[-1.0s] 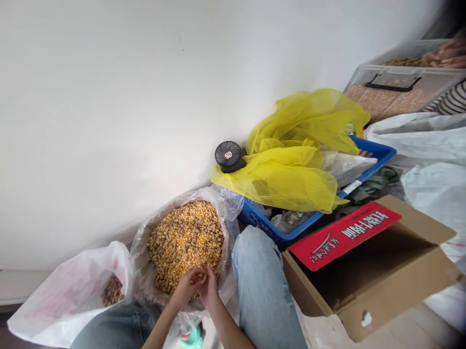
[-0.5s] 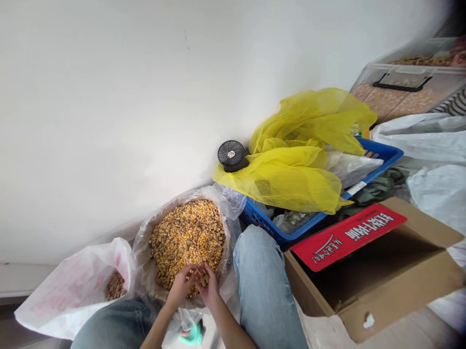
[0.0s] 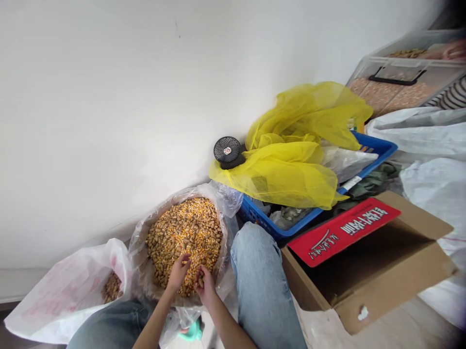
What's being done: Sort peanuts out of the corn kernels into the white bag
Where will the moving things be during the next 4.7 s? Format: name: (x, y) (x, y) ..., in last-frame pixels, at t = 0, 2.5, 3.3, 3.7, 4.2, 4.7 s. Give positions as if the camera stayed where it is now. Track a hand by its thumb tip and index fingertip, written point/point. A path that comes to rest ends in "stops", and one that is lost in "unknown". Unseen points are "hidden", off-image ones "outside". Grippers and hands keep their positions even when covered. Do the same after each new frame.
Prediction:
left hand: (191, 259)/(192, 256) (208, 255)/(209, 254) (195, 286)/(202, 275) (190, 264)/(191, 259) (191, 243)/(192, 243) (193, 247)/(193, 245)

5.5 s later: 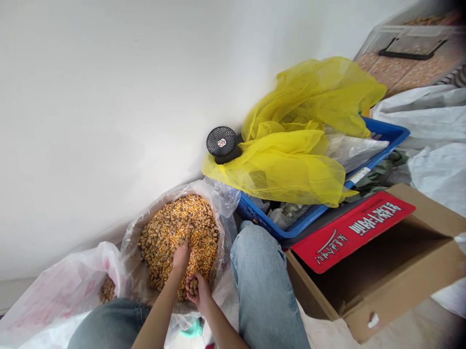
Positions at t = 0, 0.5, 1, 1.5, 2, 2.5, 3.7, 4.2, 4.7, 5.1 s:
left hand: (190, 247)/(190, 246) (191, 246)/(193, 246) (196, 244)/(199, 241) (191, 235)/(194, 243) (201, 244)/(198, 243) (196, 278)/(196, 274) (194, 287)/(197, 280) (182, 258)/(180, 261) (193, 265)/(194, 266) (201, 267)/(202, 257)

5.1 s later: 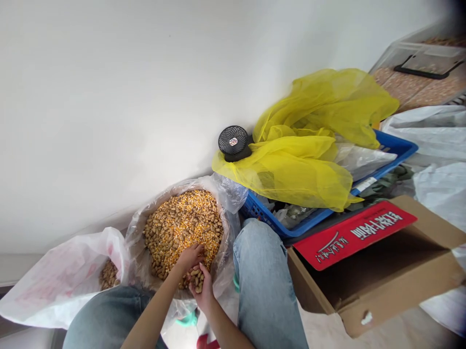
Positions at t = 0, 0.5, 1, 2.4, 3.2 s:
handful of peanuts in shells: (196, 279) (196, 279) (198, 280) (193, 304) (191, 304)
left hand: (202, 258)/(204, 249) (206, 254)/(208, 255) (194, 266)/(197, 262) (202, 262)/(203, 263) (195, 259)/(197, 259)
right hand: (201, 264)/(197, 268) (200, 264)/(197, 268) (200, 264)/(196, 266) (196, 286)/(191, 292) (194, 286)/(191, 292)

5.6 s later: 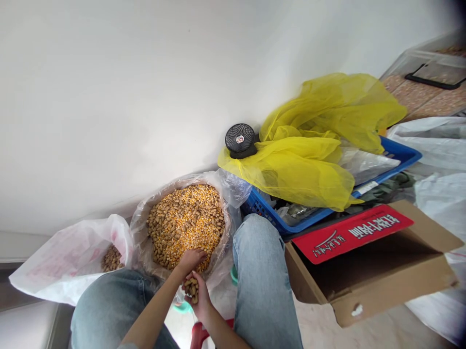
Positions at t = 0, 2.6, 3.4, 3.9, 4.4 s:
handful of peanuts in shells: (191, 289) (98, 255) hidden hidden hidden
left hand: (205, 257)/(205, 258) (104, 279)/(109, 283) (121, 260)/(129, 256) unknown
right hand: (194, 272)/(191, 279) (98, 238)/(96, 242) (196, 262)/(196, 260) unknown

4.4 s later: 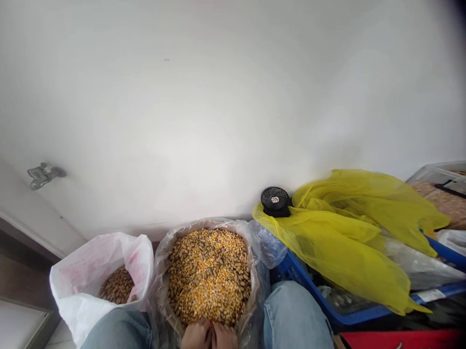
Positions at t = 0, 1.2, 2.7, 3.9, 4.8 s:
left hand: (209, 332)/(212, 331) (209, 329)/(211, 308) (206, 329)/(208, 322) (207, 329)/(211, 314) (206, 327)/(208, 321)
right hand: (218, 333)/(212, 331) (215, 334)/(211, 314) (214, 333)/(212, 327) (213, 332)/(212, 317) (214, 334)/(213, 327)

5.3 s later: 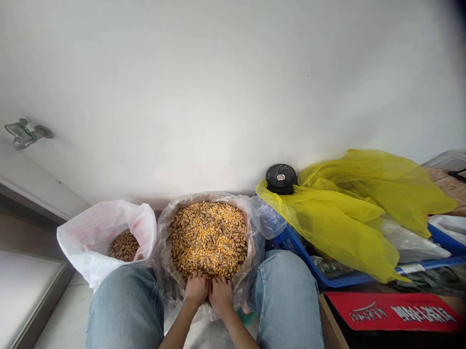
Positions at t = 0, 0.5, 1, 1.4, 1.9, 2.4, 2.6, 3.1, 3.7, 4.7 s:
left hand: (206, 281)/(206, 279) (205, 280)/(206, 273) (205, 280)/(205, 267) (206, 282)/(207, 273) (205, 281)/(206, 277) (205, 282)/(206, 268) (205, 281)/(205, 278) (206, 282)/(207, 271) (206, 282)/(206, 276) (206, 281)/(207, 269)
right hand: (212, 285)/(211, 285) (212, 285)/(211, 281) (212, 284)/(211, 274) (211, 286)/(210, 275) (212, 286)/(211, 286) (211, 286)/(211, 273) (212, 286)/(212, 283) (211, 286)/(210, 272) (211, 286)/(210, 282) (210, 285)/(209, 272)

